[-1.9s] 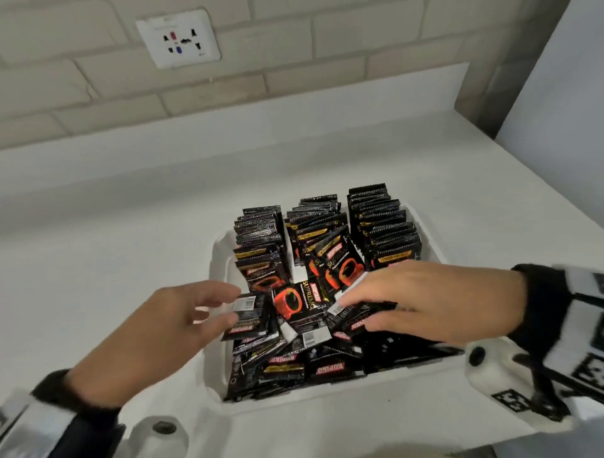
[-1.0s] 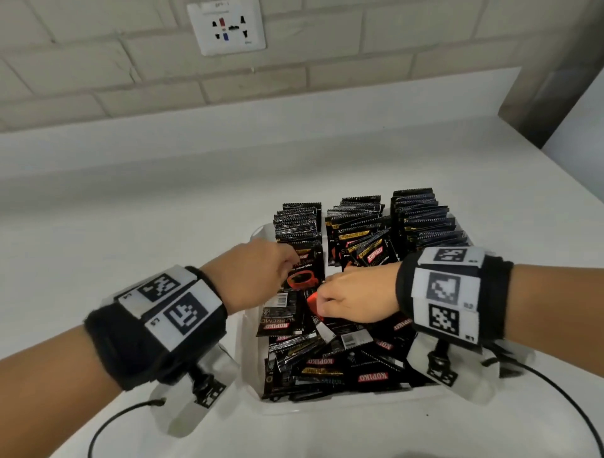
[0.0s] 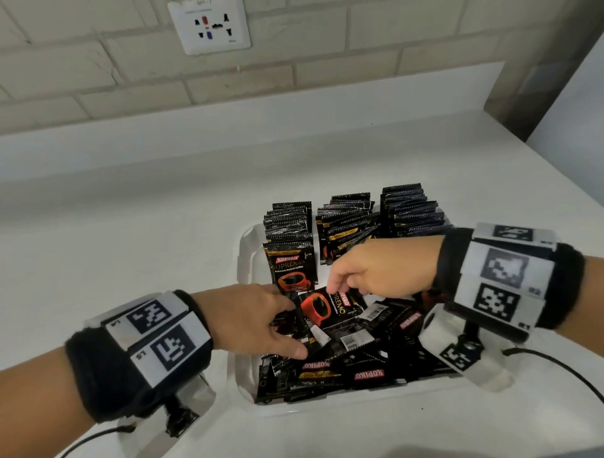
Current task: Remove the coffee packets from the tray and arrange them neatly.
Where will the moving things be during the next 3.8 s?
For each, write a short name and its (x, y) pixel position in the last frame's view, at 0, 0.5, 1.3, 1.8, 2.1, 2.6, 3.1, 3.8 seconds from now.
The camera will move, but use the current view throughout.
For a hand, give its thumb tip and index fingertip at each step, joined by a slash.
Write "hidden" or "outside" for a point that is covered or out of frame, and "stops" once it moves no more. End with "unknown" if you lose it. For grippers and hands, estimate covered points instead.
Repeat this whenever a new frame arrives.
bunch of black coffee packets: (335, 342) (337, 344) (330, 349) (341, 265) (413, 235) (576, 233) (559, 239) (543, 245)
black Kopiko coffee packet: (330, 304) (330, 304) (330, 304) (330, 304) (330, 304) (334, 305) (339, 314) (345, 310)
left hand: (313, 350)/(303, 299) (328, 390)/(318, 308) (291, 350)/(325, 331) (319, 289)/(343, 280) (411, 249)/(397, 197) (323, 312)/(334, 276) (335, 326)/(323, 282) (337, 326)/(328, 282)
right hand: (343, 277)/(320, 287) (358, 330)/(348, 326) (388, 347)/(353, 300) (382, 336)/(345, 214) (448, 264)/(414, 220) outside/(601, 207) (576, 264)/(593, 236) (556, 268)/(562, 237)

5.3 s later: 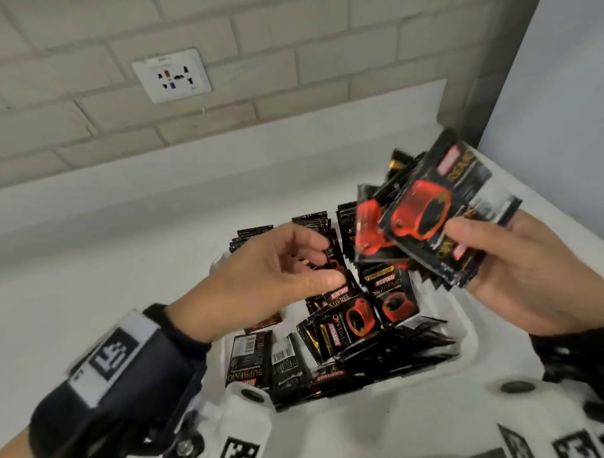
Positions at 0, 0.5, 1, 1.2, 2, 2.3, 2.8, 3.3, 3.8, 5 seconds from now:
bunch of black coffee packets: (439, 210) (527, 220) (525, 223) (511, 224) (430, 348) (409, 361) (419, 330) (437, 271) (432, 278) (432, 280)
left hand: (355, 284)/(335, 249) (342, 299)/(327, 256) (353, 338)/(368, 319) (376, 360)/(377, 335) (329, 305)/(302, 290) (329, 310)/(303, 294) (337, 297)/(317, 284) (352, 265)/(337, 258) (337, 240)/(331, 229) (316, 242)/(319, 233)
right hand: (462, 235)/(418, 188) (543, 242)/(527, 200) (550, 243)/(537, 214) (539, 242)/(510, 209) (430, 364)/(399, 332) (407, 365)/(373, 337) (423, 339)/(388, 307) (438, 283)/(422, 253) (440, 292)/(410, 263) (432, 301)/(411, 264)

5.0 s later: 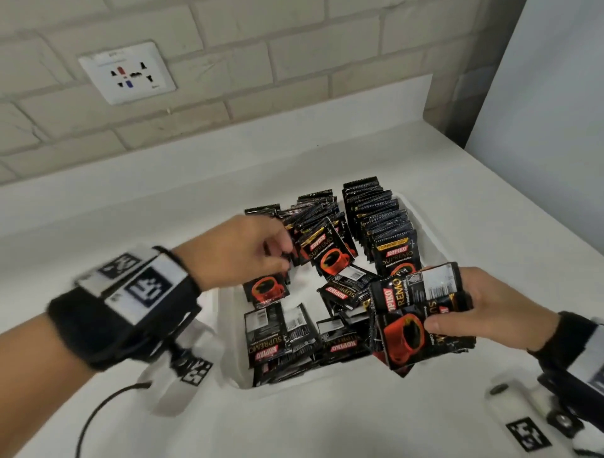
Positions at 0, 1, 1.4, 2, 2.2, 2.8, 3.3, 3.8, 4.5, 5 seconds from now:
bunch of black coffee packets: (420, 316) (338, 265) (322, 299) (303, 316) (304, 315) (308, 320) (279, 328) (114, 320) (189, 297) (207, 282)
black Kopiko coffee packet: hidden hidden (317, 310) (387, 272) (374, 290) (376, 273) (377, 229) (258, 267) (261, 280) (251, 294)
black Kopiko coffee packet: hidden hidden hidden (320, 310) (323, 310) (323, 306) (296, 322) (129, 305) (207, 282) (248, 220)
left hand: (292, 267)/(295, 256) (351, 277)/(344, 253) (342, 314)/(321, 278) (311, 318)/(307, 281) (315, 318)/(307, 283) (321, 323)/(314, 287) (298, 337)/(280, 297) (114, 307)/(124, 294) (193, 294)/(196, 269) (216, 277)/(211, 253)
right hand: (420, 343)/(397, 296) (345, 278)/(336, 227) (323, 320)/(339, 266) (420, 308)/(409, 256) (407, 347)/(391, 268) (375, 294)/(380, 276) (385, 234)/(381, 219) (243, 245)/(228, 244) (241, 240)/(232, 226) (265, 244)/(272, 230)

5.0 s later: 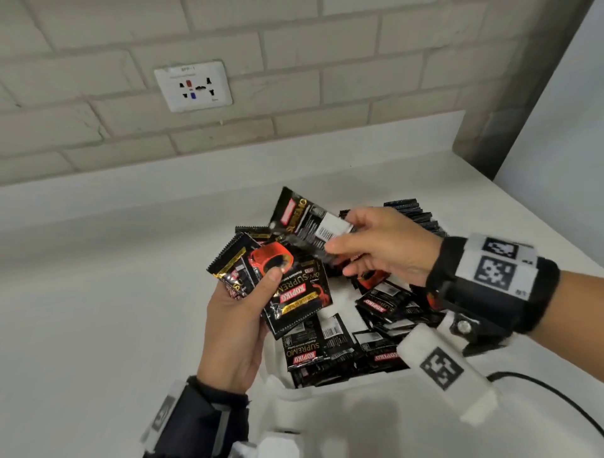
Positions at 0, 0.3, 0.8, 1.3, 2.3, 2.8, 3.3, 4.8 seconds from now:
bunch of black coffee packets: (269, 279) (267, 271) (257, 279) (210, 273) (225, 274) (211, 266) (210, 262) (264, 233)
black Kopiko coffee packet: (310, 225) (307, 255) (298, 279) (308, 262) (305, 286) (300, 276) stops
black Kopiko coffee packet: (285, 285) (288, 278) (276, 291) (231, 282) (243, 281) (230, 273) (229, 270) (302, 245)
left hand: (279, 275)/(273, 252) (278, 265)/(278, 242) (284, 286)/(276, 257) (233, 274)/(219, 247) (245, 273)/(233, 248) (228, 266)/(220, 238) (228, 264)/(219, 230) (297, 243)/(293, 220)
right hand: (322, 249)/(329, 237) (326, 271)/(315, 275) (304, 274)/(294, 254) (308, 244)/(307, 235) (301, 261)/(286, 263) unknown

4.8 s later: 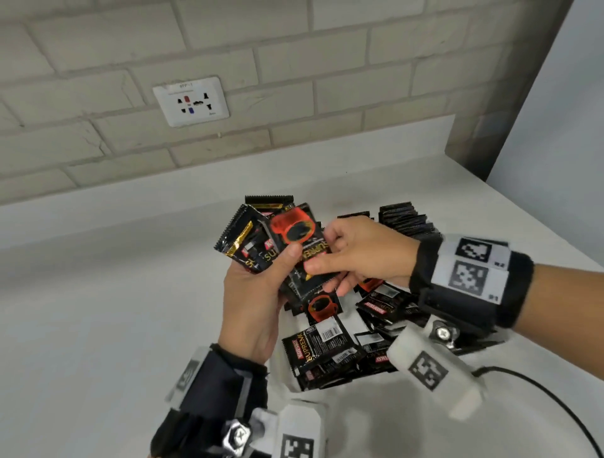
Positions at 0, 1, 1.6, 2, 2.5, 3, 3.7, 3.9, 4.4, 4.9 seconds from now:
bunch of black coffee packets: (264, 241) (192, 254) (222, 261) (230, 255) (230, 247) (279, 222) (277, 235) (256, 243) (260, 249) (302, 251)
black Kopiko coffee packet: (302, 250) (321, 292) (312, 291) (316, 297) stops
black Kopiko coffee packet: hidden (226, 267) (251, 274) (261, 268) (320, 199) (325, 232) (367, 238) (374, 264) (366, 272) (377, 274)
left hand: (297, 248)/(292, 227) (214, 253)/(198, 225) (241, 262)/(233, 239) (256, 255)/(245, 230) (249, 240)/(247, 227) (319, 228)/(315, 216) (307, 253)/(301, 232) (287, 257)/(281, 238) (290, 265)/(282, 243) (332, 271)/(324, 250)
right hand: (302, 267)/(310, 253) (310, 271)/(306, 263) (296, 275)/(288, 257) (291, 252)/(287, 245) (325, 219)/(327, 200) (324, 266)/(301, 224) (365, 222)/(364, 210) (375, 242)/(372, 233) (365, 247)/(356, 247) (314, 231)/(315, 212)

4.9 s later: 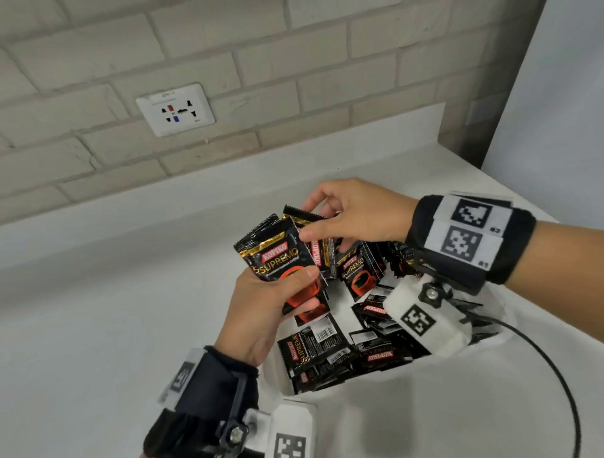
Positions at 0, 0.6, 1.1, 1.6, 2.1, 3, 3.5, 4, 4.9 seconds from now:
bunch of black coffee packets: (286, 255) (300, 271) (275, 260) (258, 262) (334, 263) (291, 265) (268, 271) (270, 222) (321, 238)
pair of black coffee packets: hidden (309, 267) (327, 210) (349, 220) (379, 187) (369, 251) (372, 271) (373, 278) (373, 278)
left hand: (316, 273)/(309, 252) (339, 290)/(317, 260) (290, 269)/(285, 260) (270, 261)/(275, 263) (345, 268)/(342, 269) (283, 271)/(274, 290) (265, 276)/(267, 292) (294, 245)/(290, 244) (334, 252)/(336, 233)
right hand: (297, 234)/(298, 215) (291, 263)/(286, 235) (331, 191)/(339, 179) (347, 202)/(345, 187) (383, 169)/(381, 159) (353, 239)/(348, 228) (351, 263)/(350, 241) (334, 215)/(321, 216) (324, 220)/(329, 199)

